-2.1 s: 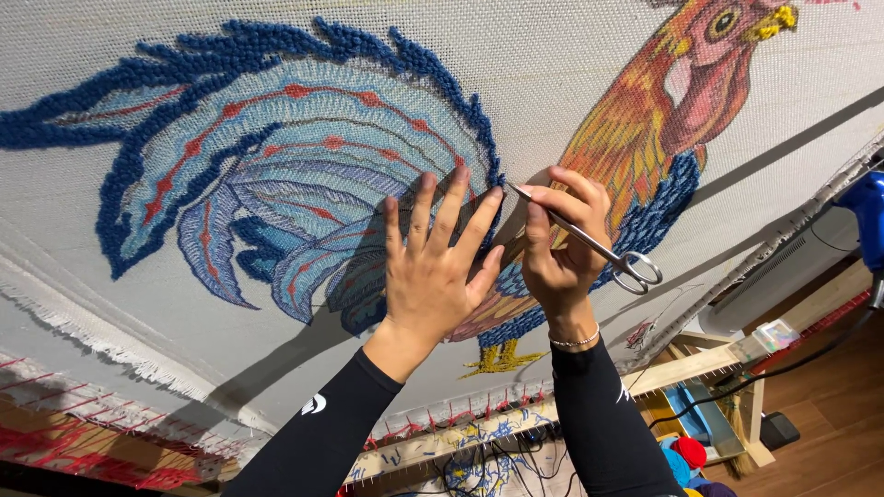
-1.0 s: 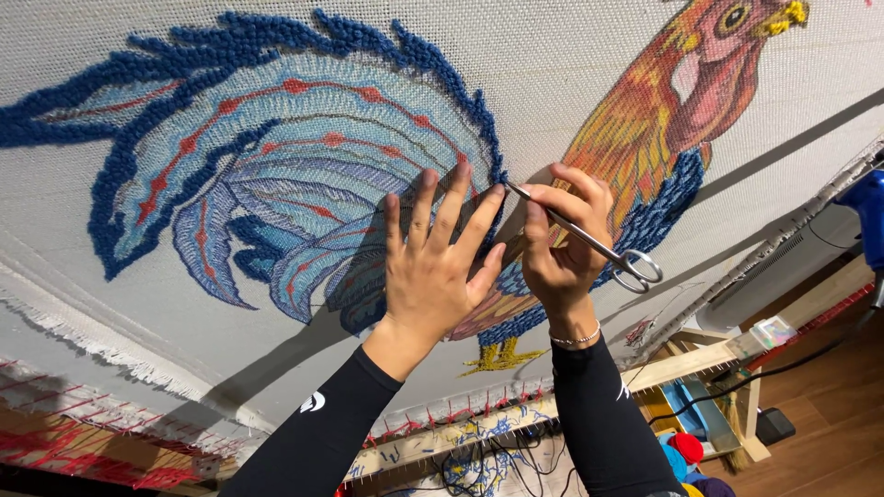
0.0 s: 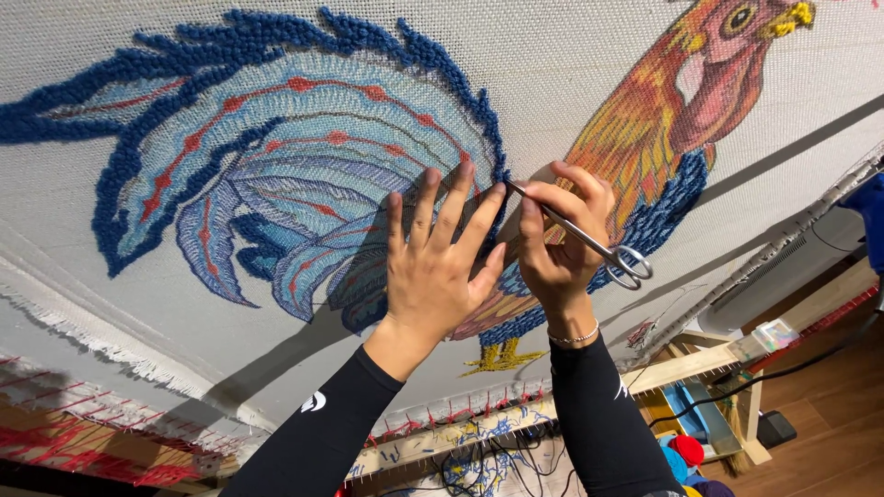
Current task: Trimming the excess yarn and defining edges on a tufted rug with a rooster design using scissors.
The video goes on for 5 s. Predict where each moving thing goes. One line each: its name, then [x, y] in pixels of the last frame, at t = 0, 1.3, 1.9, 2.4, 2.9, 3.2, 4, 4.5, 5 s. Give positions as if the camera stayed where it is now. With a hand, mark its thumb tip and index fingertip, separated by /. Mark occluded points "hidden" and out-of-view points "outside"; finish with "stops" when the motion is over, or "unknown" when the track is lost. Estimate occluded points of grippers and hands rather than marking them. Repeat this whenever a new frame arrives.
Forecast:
silver metal scissors: [583, 236] [591, 235] [595, 239] [574, 234] [587, 231] [579, 229] [562, 223] [577, 224] [585, 225]
right hand: [527, 201]/[529, 187] [533, 197]/[536, 184] [533, 201]/[536, 186] [518, 198]/[523, 184] [528, 195]/[532, 182] [520, 194]/[526, 181] [506, 188]/[511, 176] [521, 191]/[525, 178] [525, 193]/[529, 180]

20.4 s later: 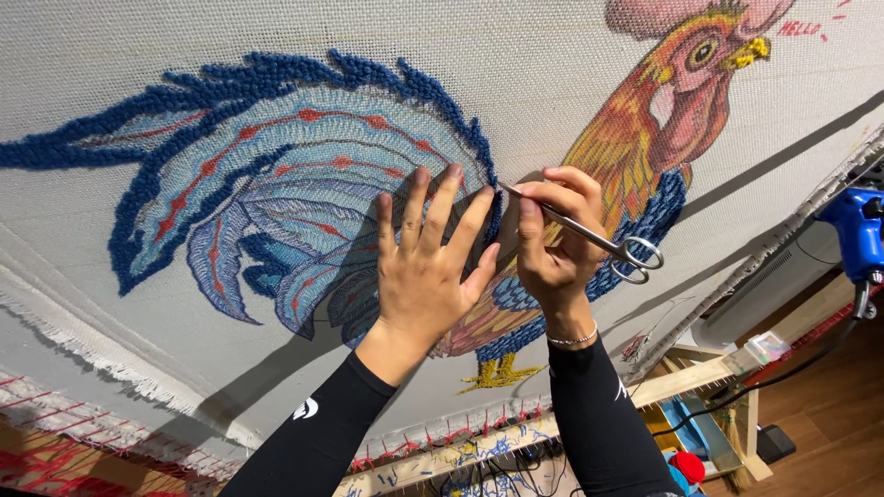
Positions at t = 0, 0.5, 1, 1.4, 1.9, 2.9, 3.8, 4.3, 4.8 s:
silver metal scissors: [586, 233] [590, 234] [584, 234] [589, 233] [574, 226] [592, 224] [580, 216] [584, 219] [577, 215]
left hand: [494, 243]/[490, 191] [495, 244]/[491, 192] [495, 246]/[490, 191] [495, 245]/[489, 192] [492, 245]/[488, 190] [498, 239]/[495, 179] [496, 236]/[488, 170] stops
right hand: [525, 199]/[527, 189] [530, 201]/[532, 191] [527, 200]/[528, 189] [529, 201]/[529, 191] [516, 195]/[519, 185] [531, 192]/[539, 178] [513, 181]/[520, 169] [518, 185]/[525, 176] [507, 177]/[516, 166]

